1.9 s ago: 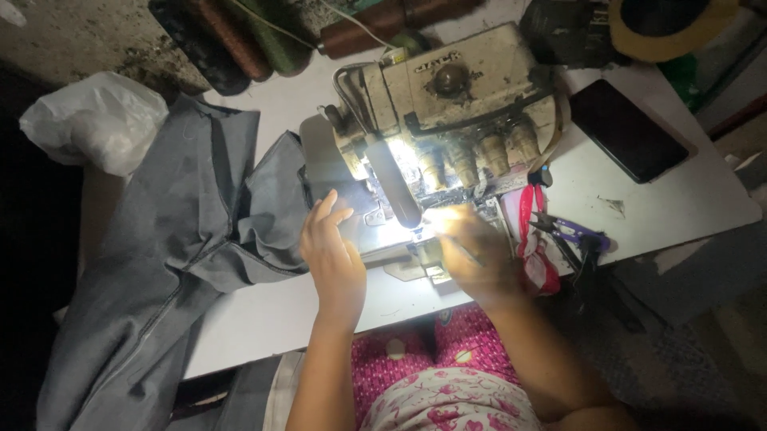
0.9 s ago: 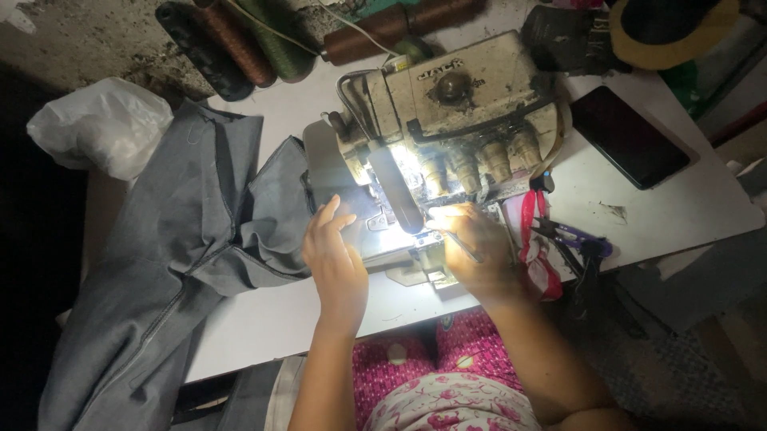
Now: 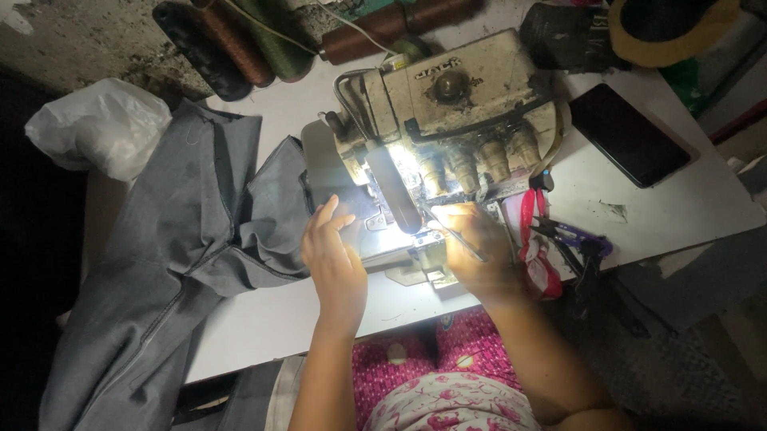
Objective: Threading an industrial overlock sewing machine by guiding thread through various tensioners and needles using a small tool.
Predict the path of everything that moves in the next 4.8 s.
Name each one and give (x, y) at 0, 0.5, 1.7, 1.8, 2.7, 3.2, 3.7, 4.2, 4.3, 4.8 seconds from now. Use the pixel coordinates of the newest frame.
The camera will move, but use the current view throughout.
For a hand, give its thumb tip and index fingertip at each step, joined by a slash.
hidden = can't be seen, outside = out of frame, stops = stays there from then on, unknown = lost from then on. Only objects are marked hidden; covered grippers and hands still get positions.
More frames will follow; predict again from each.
metal tweezers: (457, 236) (455, 239) (476, 248) (465, 239) (452, 239) stops
left hand: (330, 246)/(354, 221) (330, 246)/(354, 222) (379, 241)/(385, 236) (398, 243)/(402, 242) (386, 243)/(390, 225) stops
right hand: (441, 216)/(444, 223) (438, 218)/(443, 224) (452, 232)/(451, 236) (444, 224)/(449, 224) (440, 222)/(443, 224) stops

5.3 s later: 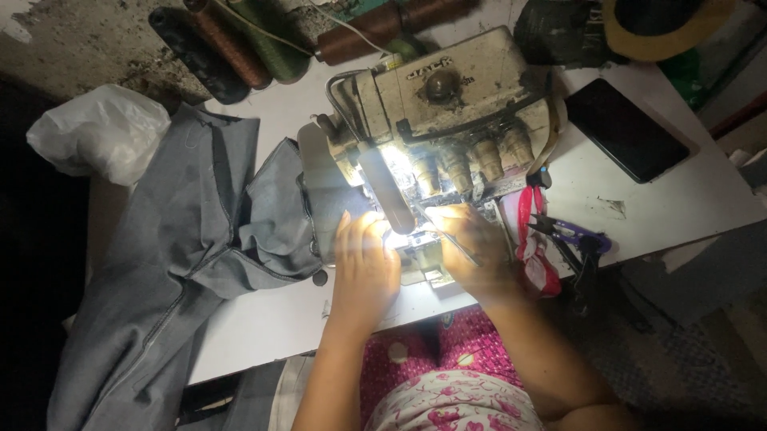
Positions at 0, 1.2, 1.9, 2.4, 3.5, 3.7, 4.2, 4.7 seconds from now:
metal tweezers: (451, 239) (464, 247) (462, 246) (455, 238) (449, 240) (450, 242) (477, 266) (505, 316)
left hand: (384, 242)/(385, 225) (390, 243)/(384, 225) (380, 243)/(376, 220) (391, 248)/(400, 242) (391, 250)/(405, 239) (389, 250)/(405, 239) (393, 241)/(390, 235) (441, 308)/(458, 310)
right hand: (432, 222)/(434, 220) (450, 233)/(447, 241) (432, 232)/(443, 239) (429, 220)/(446, 222) (426, 223)/(433, 226) (429, 225)/(432, 229) (451, 250)/(451, 257) (487, 273)/(482, 293)

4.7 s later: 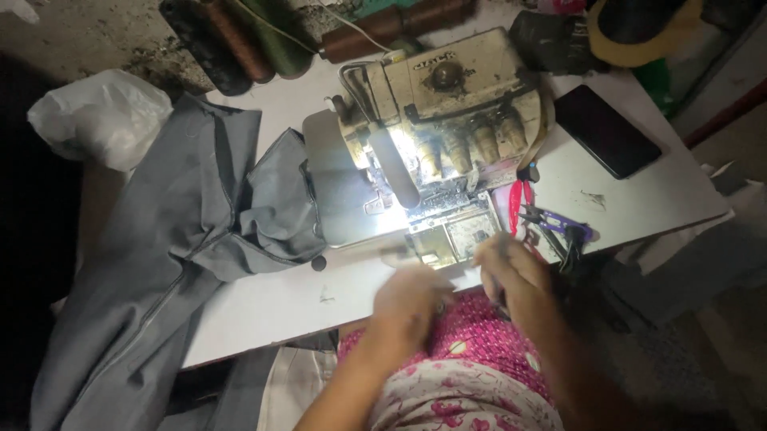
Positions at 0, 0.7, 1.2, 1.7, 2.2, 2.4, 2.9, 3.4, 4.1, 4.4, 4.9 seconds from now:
metal tweezers: (500, 293) (502, 317) (523, 262) (547, 200) (478, 236) (454, 249) (452, 231) (457, 223) (486, 254) (497, 250) (490, 240)
left hand: (438, 290)/(454, 293) (431, 294)/(429, 291) (437, 289)/(445, 284) (435, 261)/(437, 256) (455, 278)/(458, 275) (446, 260)/(441, 263) (423, 230)/(420, 248) (429, 238)/(424, 231) (407, 221)/(406, 229) (409, 218)/(409, 226) (411, 218)/(414, 229)
right hand: (483, 253)/(479, 272) (484, 332)/(473, 329) (460, 305)/(452, 259) (521, 197)/(515, 200) (449, 298)/(447, 249) (421, 291)/(422, 246) (431, 243)/(432, 242) (430, 240)/(431, 238) (485, 249)/(478, 252) (483, 253)/(492, 248) (464, 236)/(480, 238)

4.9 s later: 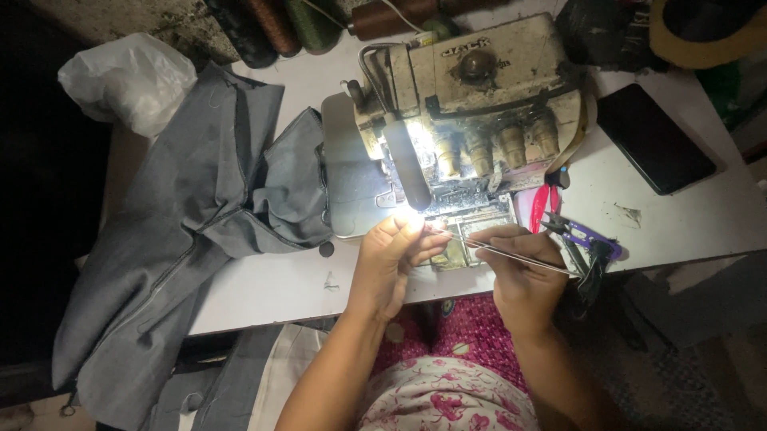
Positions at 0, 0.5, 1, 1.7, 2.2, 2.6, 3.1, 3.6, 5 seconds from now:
metal tweezers: (503, 253) (497, 238) (475, 219) (474, 214) (472, 216) (478, 218) (474, 223) (469, 227) (467, 222)
left hand: (423, 219)/(425, 231) (370, 223)/(354, 212) (367, 214)/(352, 192) (367, 215)/(353, 191) (368, 215)/(354, 194) (370, 221)/(361, 202) (377, 228)/(377, 210) (367, 221)/(360, 201) (370, 221)/(362, 201)
right hand: (476, 245)/(493, 249) (470, 232)/(488, 231) (453, 210)/(464, 212) (455, 207)/(467, 214) (455, 210)/(467, 217) (456, 212)/(466, 216) (456, 214)/(465, 219) (453, 216)/(462, 228) (450, 215)/(462, 228)

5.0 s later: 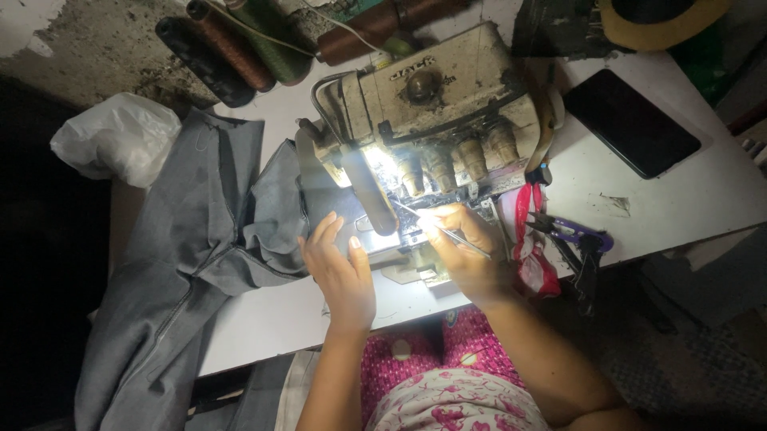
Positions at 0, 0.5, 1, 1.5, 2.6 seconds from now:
metal tweezers: (443, 230) (444, 223) (477, 285) hidden (454, 263)
left hand: (351, 241)/(339, 222) (351, 241)/(340, 222) (394, 235)/(404, 226) (487, 402)/(503, 398) (330, 282)/(302, 262)
right hand: (426, 225)/(439, 236) (424, 215)/(439, 226) (452, 277)/(462, 288) (458, 291)/(451, 295) (454, 247)/(454, 244)

